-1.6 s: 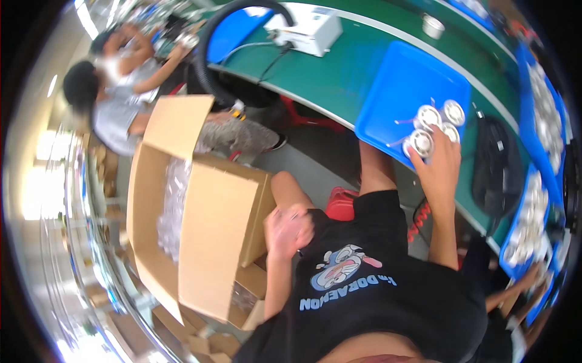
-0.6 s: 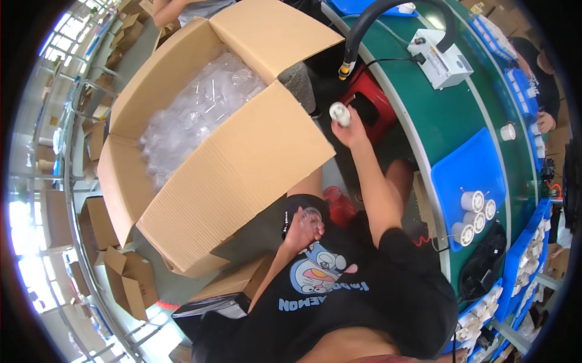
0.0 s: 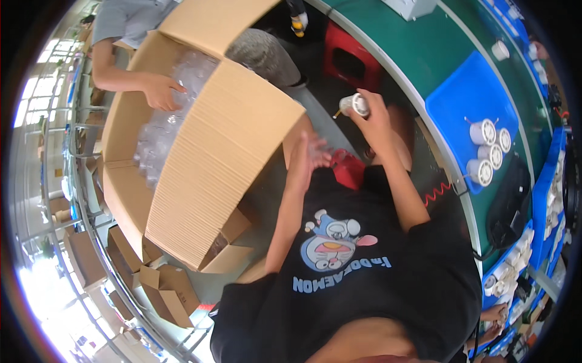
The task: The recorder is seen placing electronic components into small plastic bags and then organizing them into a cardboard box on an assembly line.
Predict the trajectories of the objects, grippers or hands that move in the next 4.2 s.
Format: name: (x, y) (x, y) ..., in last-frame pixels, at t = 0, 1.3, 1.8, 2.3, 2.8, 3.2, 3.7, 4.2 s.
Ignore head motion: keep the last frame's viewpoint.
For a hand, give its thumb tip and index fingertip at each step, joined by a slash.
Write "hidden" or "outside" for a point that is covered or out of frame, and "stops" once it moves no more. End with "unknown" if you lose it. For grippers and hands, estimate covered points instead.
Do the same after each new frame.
white wired motor module: (355, 105) (377, 175) (377, 171) (393, 149) (402, 158) (421, 169) (500, 57) hidden
clear plastic cup housing: (317, 152) (371, 175) (372, 173) (389, 152) (399, 160) (417, 169) (498, 56) hidden
left hand: (303, 137)/(320, 139) (364, 162)/(373, 164) (364, 159)/(372, 162) (385, 162)/(374, 148) (395, 164)/(388, 161) (403, 186)/(413, 153) (326, 165)/(321, 155) (314, 174)/(309, 169)
right hand: (350, 110)/(359, 91) (384, 200)/(389, 157) (388, 183)/(386, 148) (392, 168)/(407, 131) (395, 178)/(414, 142) (426, 190)/(443, 150) (502, 61)/(514, 57) (517, 80)/(522, 78)

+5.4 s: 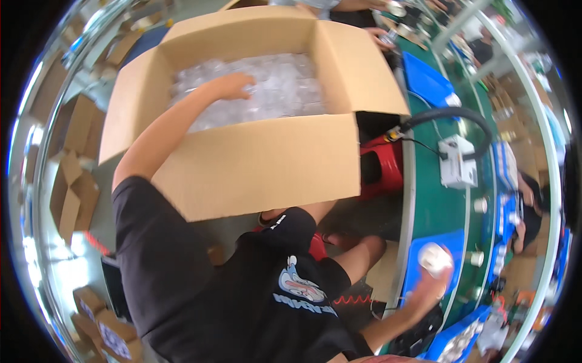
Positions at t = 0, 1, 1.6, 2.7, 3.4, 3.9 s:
white wired motor module: (435, 260) (359, 167) (351, 258) (339, 243) (378, 271) (387, 272)
clear plastic cup housing: hidden (285, 204) (362, 130) (340, 137) (343, 243) (364, 240)
left hand: (247, 97)/(252, 83) (286, 187)/(294, 198) (357, 119)/(366, 127) (340, 130)/(347, 140) (352, 230)/(349, 240) (375, 230)/(372, 237)
right hand: (450, 260)/(444, 246) (368, 168)/(362, 163) (356, 259)/(354, 250) (349, 245)/(343, 238) (364, 266)/(379, 266) (372, 267)/(391, 262)

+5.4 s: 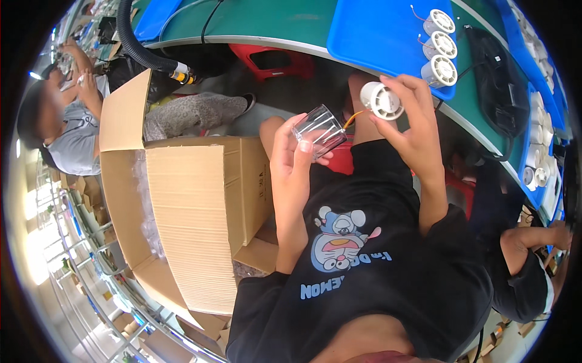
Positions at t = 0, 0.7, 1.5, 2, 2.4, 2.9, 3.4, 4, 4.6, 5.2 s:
white wired motor module: (382, 101) (363, 110) (370, 135) (357, 133) (352, 124) (356, 124) (355, 116) outside outside outside
white wired motor module: (439, 23) (439, 23) (439, 23) (439, 23) (439, 23) (439, 23) (439, 23) (439, 23) (439, 23) outside
clear plastic cup housing: (319, 132) (337, 127) (364, 138) (354, 136) (349, 127) (354, 127) (353, 119) outside outside outside
left hand: (313, 136)/(308, 115) (338, 152)/(329, 115) (370, 168)/(355, 124) (366, 163)/(347, 124) (364, 149)/(339, 117) (318, 123)/(354, 125) (327, 119)/(366, 123) (284, 163)/(297, 166) (282, 178)/(286, 183) (211, 213)/(210, 202)
right hand: (378, 122)/(383, 83) (370, 129)/(373, 92) (386, 159)/(376, 109) (383, 144)/(363, 109) (380, 106)/(355, 106) (345, 153)/(358, 95) (354, 142)/(356, 91) outside outside outside

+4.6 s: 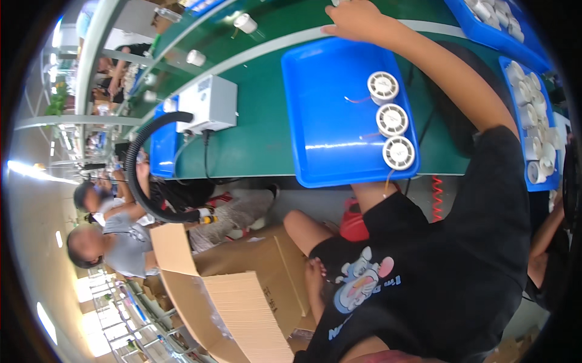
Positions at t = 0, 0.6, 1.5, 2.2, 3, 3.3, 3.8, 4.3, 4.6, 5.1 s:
white wired motor module: (339, 3) (232, 136) stops
white wired motor module: (383, 87) (332, 71) (251, 189) (305, 214) (326, 228) (297, 256) (322, 252) (322, 264) stops
clear plastic cup housing: (265, 62) (234, 134) stops
clear plastic cup housing: hidden hidden (221, 354) (286, 230) (281, 230) (291, 262) (320, 255) (323, 264) stops
left hand: (316, 259)/(321, 261) (257, 310)/(255, 304) (226, 358)/(217, 346) (271, 237)/(272, 231) (275, 237)/(273, 223) (302, 269)/(278, 254) (329, 267)/(304, 247) (339, 276)/(311, 260) unknown
right hand: (337, 36)/(340, 12) (344, 66)/(326, 41) (251, 176)/(247, 187) (304, 203)/(301, 202) (331, 234)/(326, 218) (309, 257)/(295, 241) (338, 256)/(323, 228) (339, 271)/(323, 243) (337, 268)/(322, 242) (335, 267)/(322, 240)

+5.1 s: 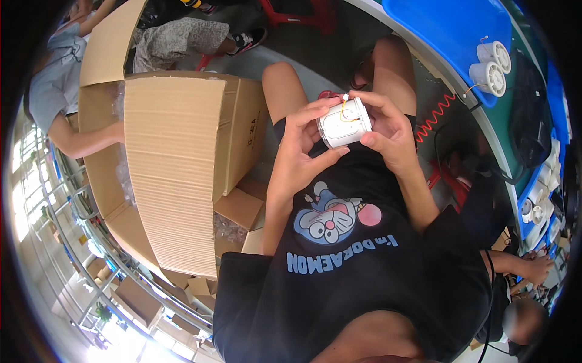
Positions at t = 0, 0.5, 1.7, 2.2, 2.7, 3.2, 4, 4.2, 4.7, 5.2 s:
white wired motor module: (346, 123) (351, 116) (357, 106) (355, 99) hidden hidden hidden hidden hidden hidden
white wired motor module: (494, 56) (494, 56) (494, 56) (494, 56) (494, 56) (494, 56) (492, 48) (499, 16) outside (313, 65)
clear plastic cup housing: (341, 124) (347, 119) (352, 109) (352, 106) hidden hidden hidden hidden hidden hidden
left hand: (349, 153)/(330, 110) (359, 147)/(334, 108) (362, 129)/(334, 103) (316, 97)/(369, 117) (315, 92)/(342, 107) (265, 130)/(276, 133) (320, 112)/(321, 107) (293, 197)/(295, 171) (121, 134)/(119, 138) (121, 147)/(105, 144)
right hand: (361, 140)/(356, 95) (380, 124)/(354, 82) (364, 143)/(364, 80) (356, 134)/(365, 73) unknown

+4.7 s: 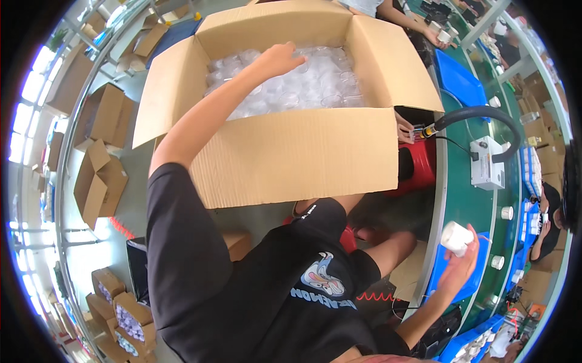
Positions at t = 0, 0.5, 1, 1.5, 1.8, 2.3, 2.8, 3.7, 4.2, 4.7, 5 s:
white wired motor module: (457, 238) (396, 216) (383, 177) (388, 148) (397, 137) (398, 158) (360, 259) (382, 165) (403, 257) (409, 256) (403, 249)
clear plastic cup housing: hidden (283, 48) (274, 231) (293, 230) (287, 230) (324, 197) (391, 135) (306, 212) (400, 227) (395, 234) (392, 235)
left hand: (303, 60)/(292, 52) (291, 61)/(289, 39) (260, 234)/(282, 207) (295, 228)/(300, 218) (289, 224)/(294, 221) (325, 189)/(330, 193) (388, 127)/(395, 134) (300, 202)/(314, 209) (395, 235)/(411, 215) (392, 244)/(404, 223) (386, 248)/(398, 221)
right hand: (478, 243)/(473, 227) (411, 215)/(396, 205) (391, 176)/(383, 173) (399, 148)/(391, 141) (407, 139)/(400, 133) (397, 153)/(406, 157) (363, 258)/(363, 254) (394, 163)/(387, 158) (388, 256)/(406, 248) (396, 265)/(414, 252) (392, 259)/(407, 243)

